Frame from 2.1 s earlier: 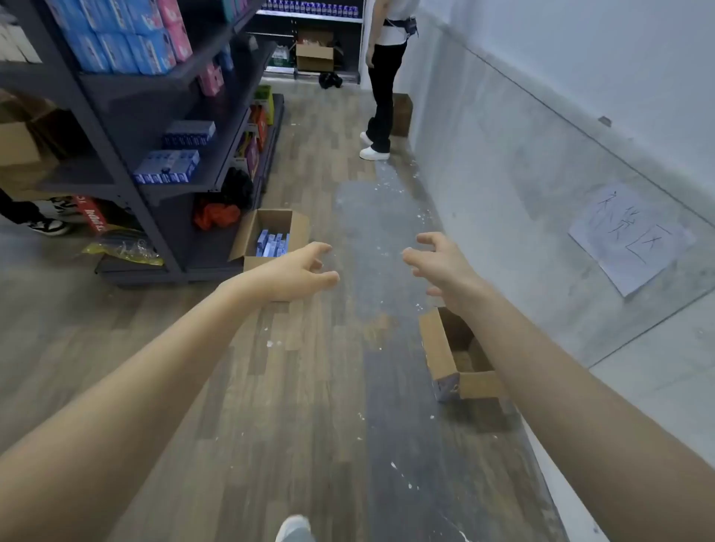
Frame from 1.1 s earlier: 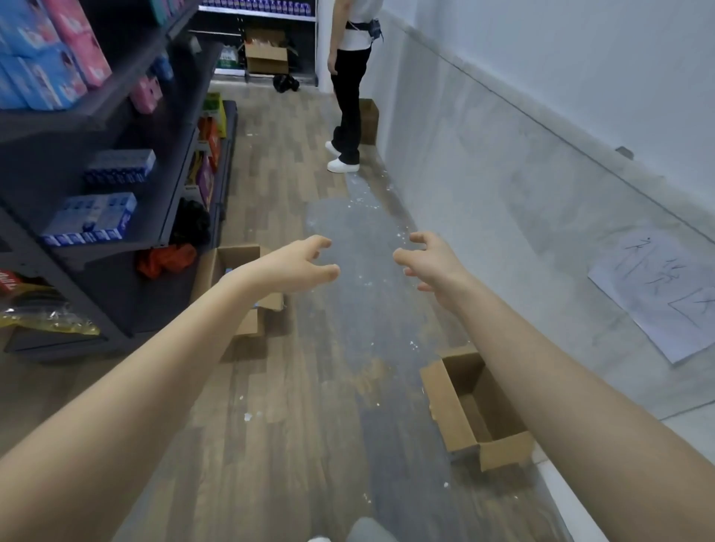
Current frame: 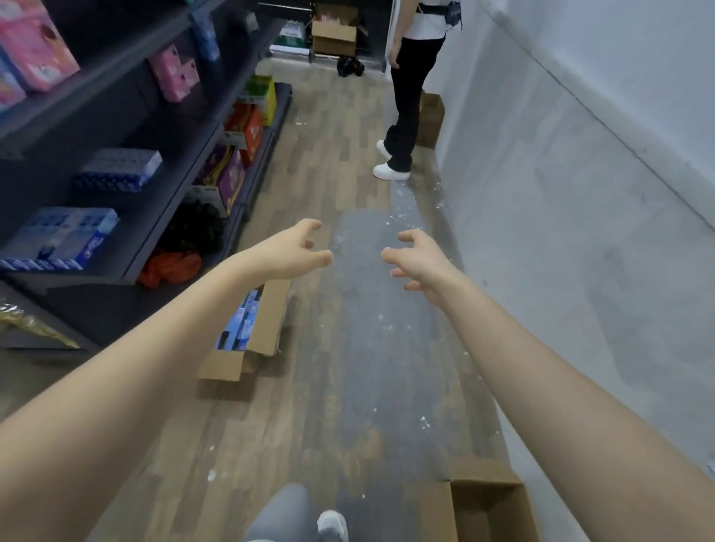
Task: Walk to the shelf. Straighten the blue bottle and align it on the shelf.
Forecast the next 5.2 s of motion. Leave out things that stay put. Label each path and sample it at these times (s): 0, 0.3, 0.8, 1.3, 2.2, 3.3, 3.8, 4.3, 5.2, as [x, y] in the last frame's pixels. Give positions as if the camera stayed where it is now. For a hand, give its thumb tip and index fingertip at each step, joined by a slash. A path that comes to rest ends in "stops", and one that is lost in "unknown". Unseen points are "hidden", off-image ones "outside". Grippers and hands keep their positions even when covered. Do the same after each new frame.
left hand: [333, 251]/[319, 218] [313, 208]/[300, 183] [294, 127]/[286, 114] [305, 102]/[297, 94] [257, 59]/[241, 56] outside outside outside outside
right hand: [383, 251]/[397, 233] [354, 208]/[366, 195] [325, 131]/[335, 125] [331, 103]/[338, 100] [272, 59]/[269, 56] outside outside outside outside

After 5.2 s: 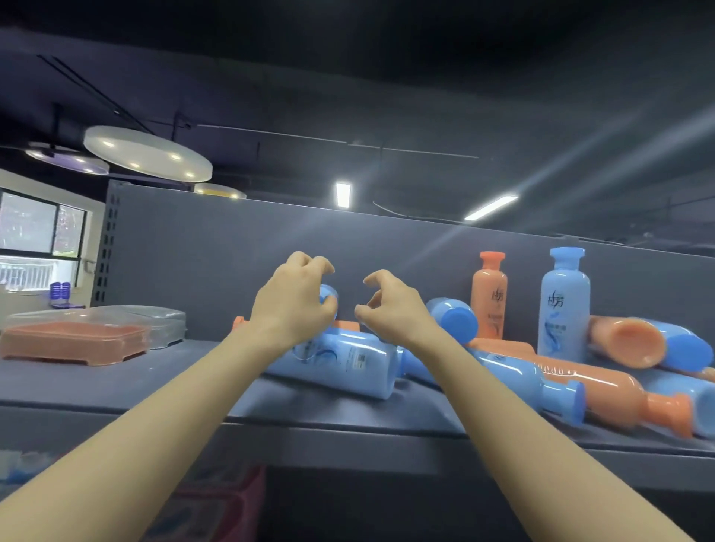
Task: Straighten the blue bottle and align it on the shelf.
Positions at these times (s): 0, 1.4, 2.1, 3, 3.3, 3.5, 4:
blue shampoo bottle: [327, 296] [338, 295] [364, 287] [370, 273] [367, 272] [371, 280] [379, 286]
left hand: [328, 289]/[330, 265] [318, 282]/[331, 288] [349, 245]/[368, 244] [362, 243]/[342, 202] [359, 268]/[339, 223] [369, 285]/[360, 246] [380, 293]/[383, 291]
right hand: [357, 305]/[361, 278] [364, 302]/[364, 277] [367, 307]/[383, 263] [343, 291]/[367, 266] [346, 280]/[366, 272] [372, 281]/[376, 288] [376, 299]/[385, 296]

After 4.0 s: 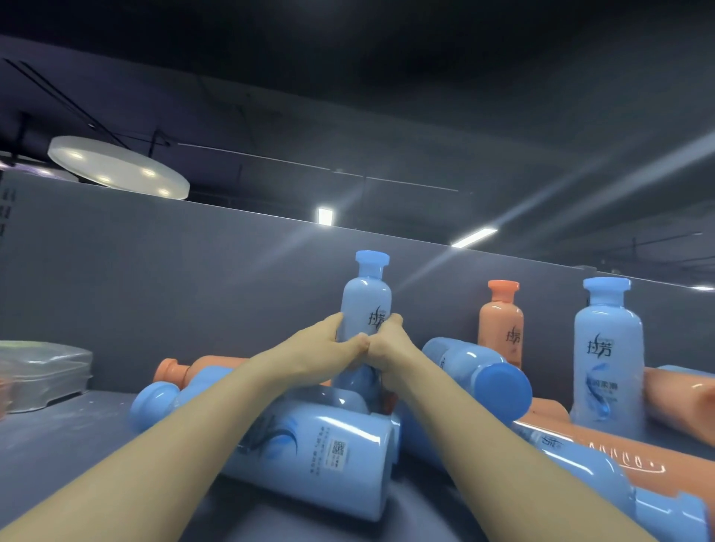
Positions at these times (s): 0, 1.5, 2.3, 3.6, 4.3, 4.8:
blue shampoo bottle: [365, 322] [358, 319] [356, 337] stops
blue shampoo bottle: [296, 447] [296, 447] [296, 447] [272, 440] [270, 447] [271, 413]
left hand: [367, 333]/[371, 328] [358, 358]/[364, 346] [350, 324]/[355, 308] [304, 350]/[335, 348] [309, 340]/[338, 338] [277, 246]/[290, 241]
right hand: [360, 338]/[372, 334] [363, 344]/[379, 331] [365, 314]/[380, 298] [253, 481]/[294, 423] [257, 489]/[304, 438] [282, 447]/[330, 393]

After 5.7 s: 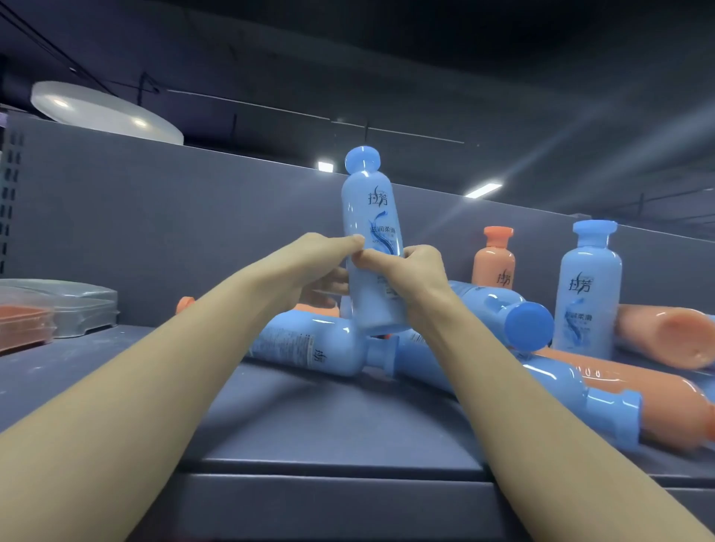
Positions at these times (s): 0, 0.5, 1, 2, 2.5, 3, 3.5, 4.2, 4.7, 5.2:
blue shampoo bottle: [374, 240] [387, 244] [397, 235] [396, 252] [393, 257] [379, 260] [373, 265] [373, 272] [373, 272] [375, 263]
left hand: [362, 240]/[368, 265] [373, 241]/[378, 256] [352, 260]/[354, 240] [327, 281]/[338, 281] [343, 288]/[358, 270] [373, 306]/[370, 252] [373, 312]/[371, 287] [377, 309]/[373, 291] [379, 305]/[373, 284] [314, 322]/[346, 312]
right hand: [349, 256]/[366, 266] [357, 247]/[378, 266] [366, 249]/[385, 254] [364, 274]/[384, 261] [360, 281]/[382, 265] [352, 291]/[371, 270] [358, 303]/[355, 287] [376, 309]/[367, 293] [374, 311]/[365, 297] [385, 241]/[405, 215]

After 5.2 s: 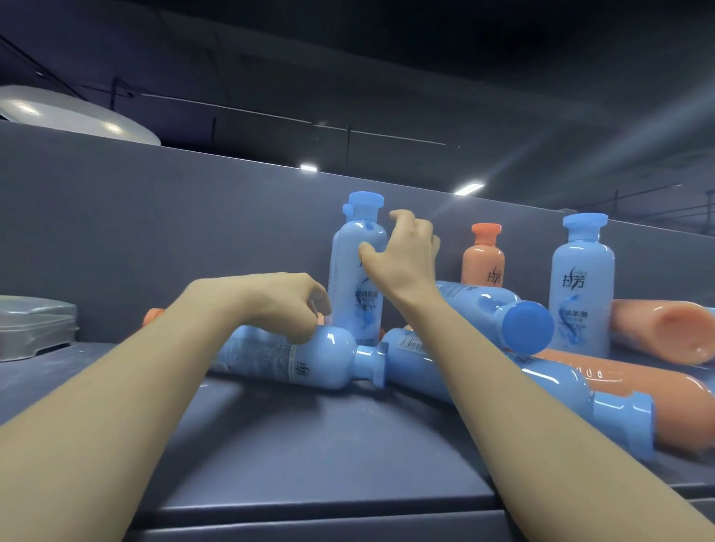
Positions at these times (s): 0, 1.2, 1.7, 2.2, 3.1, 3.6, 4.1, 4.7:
blue shampoo bottle: [492, 316] [492, 316] [492, 316] [492, 316] [492, 316] [492, 316] [513, 320] [515, 289]
left hand: [295, 331]/[330, 318] [337, 331]/[373, 314] [361, 336]/[388, 304] [397, 307]/[424, 285] [469, 320]/[499, 269] [455, 328]/[467, 279] [467, 335]/[495, 286] [464, 330]/[461, 246]
right hand: [369, 241]/[390, 212] [381, 286]/[371, 284] [431, 295]/[412, 288] [466, 274]/[438, 268] unknown

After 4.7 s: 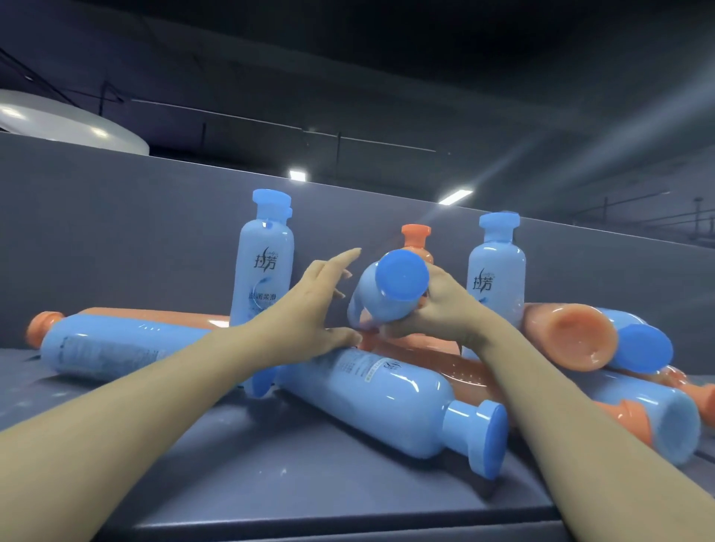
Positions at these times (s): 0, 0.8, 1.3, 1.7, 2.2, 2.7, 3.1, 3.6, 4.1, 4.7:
blue shampoo bottle: [385, 291] [438, 244] [420, 243] [372, 200] [328, 187] [335, 229] [327, 239] [320, 250] [315, 263] [311, 270]
left hand: [362, 335]/[362, 247] [366, 332]/[369, 274] [379, 333]/[379, 257] [368, 304]/[365, 224] [356, 280]/[331, 230] [334, 291]/[331, 244] [333, 305]/[330, 255] [339, 317]/[328, 278] [338, 317]/[321, 282] [336, 316]/[318, 294]
right hand: [381, 332]/[372, 284] [446, 210]/[433, 206] [434, 202]/[420, 205] [381, 150]/[364, 173] [299, 227]/[324, 211] [316, 252]/[331, 236] [315, 272]/[322, 253] [307, 283]/[317, 267] [309, 295]/[311, 290] [306, 309]/[322, 308]

